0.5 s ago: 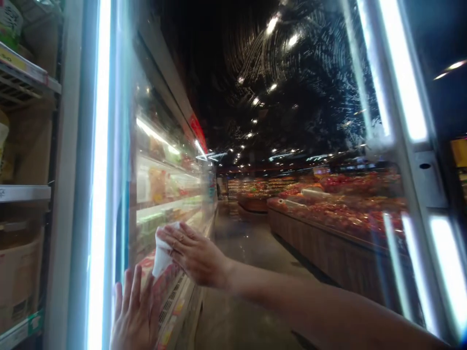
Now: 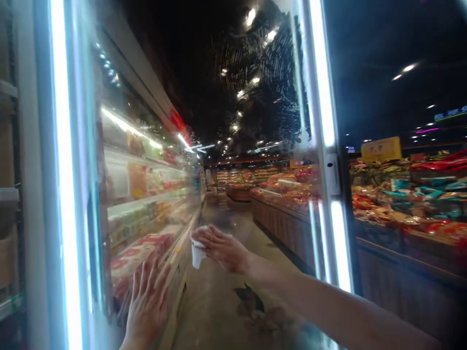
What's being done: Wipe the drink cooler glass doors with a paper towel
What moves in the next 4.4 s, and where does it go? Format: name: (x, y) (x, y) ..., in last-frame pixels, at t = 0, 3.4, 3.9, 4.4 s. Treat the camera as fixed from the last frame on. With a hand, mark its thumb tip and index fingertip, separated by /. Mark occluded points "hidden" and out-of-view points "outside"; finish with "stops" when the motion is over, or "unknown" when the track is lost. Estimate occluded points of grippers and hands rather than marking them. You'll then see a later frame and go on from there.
white paper towel: (201, 247) (277, 132) (277, 109) (284, 118)
glass cooler door with lit frame: (212, 185) (208, 137) (221, 128) (224, 133)
right hand: (203, 246)/(191, 237) (275, 149)/(276, 118) (270, 132)/(272, 111) (289, 121)/(288, 108)

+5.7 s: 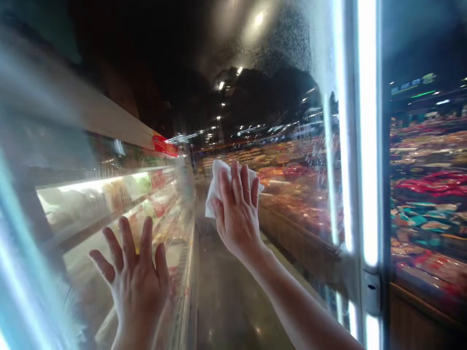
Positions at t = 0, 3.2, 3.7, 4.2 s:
white paper towel: (228, 187) (285, 213) (319, 209) (323, 219)
glass cooler door with lit frame: (204, 258) (229, 223) (244, 225) (248, 236)
right hand: (217, 204)/(224, 174) (281, 227)/(286, 203) (312, 224)/(322, 201) (311, 231)/(323, 208)

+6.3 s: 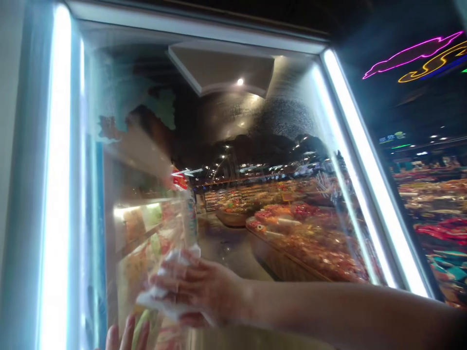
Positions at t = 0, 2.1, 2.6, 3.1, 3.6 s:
white paper towel: (172, 284) (258, 191) (313, 180) (342, 193) (338, 179)
glass cooler door with lit frame: (233, 282) (251, 263) (280, 244) (281, 238) (284, 242)
right hand: (175, 313)/(151, 286) (254, 219)/(247, 191) (303, 202)/(308, 175) (329, 210)/(341, 184) (323, 196)/(335, 170)

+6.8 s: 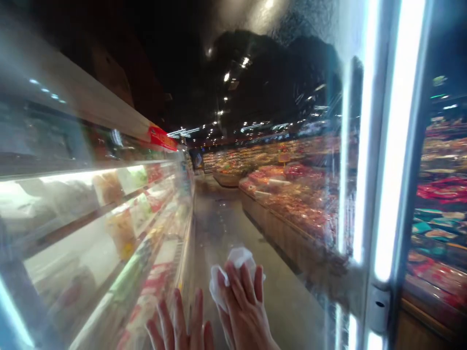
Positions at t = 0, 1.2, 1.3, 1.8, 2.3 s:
white paper towel: (232, 274) (339, 252) (344, 238) (342, 271) (274, 293)
glass cooler door with lit frame: (201, 248) (224, 237) (227, 237) (217, 241) (216, 238)
right hand: (225, 294)/(214, 268) (320, 267)/(336, 247) (322, 255)/(340, 235) (322, 281)/(342, 265) (257, 300)/(265, 281)

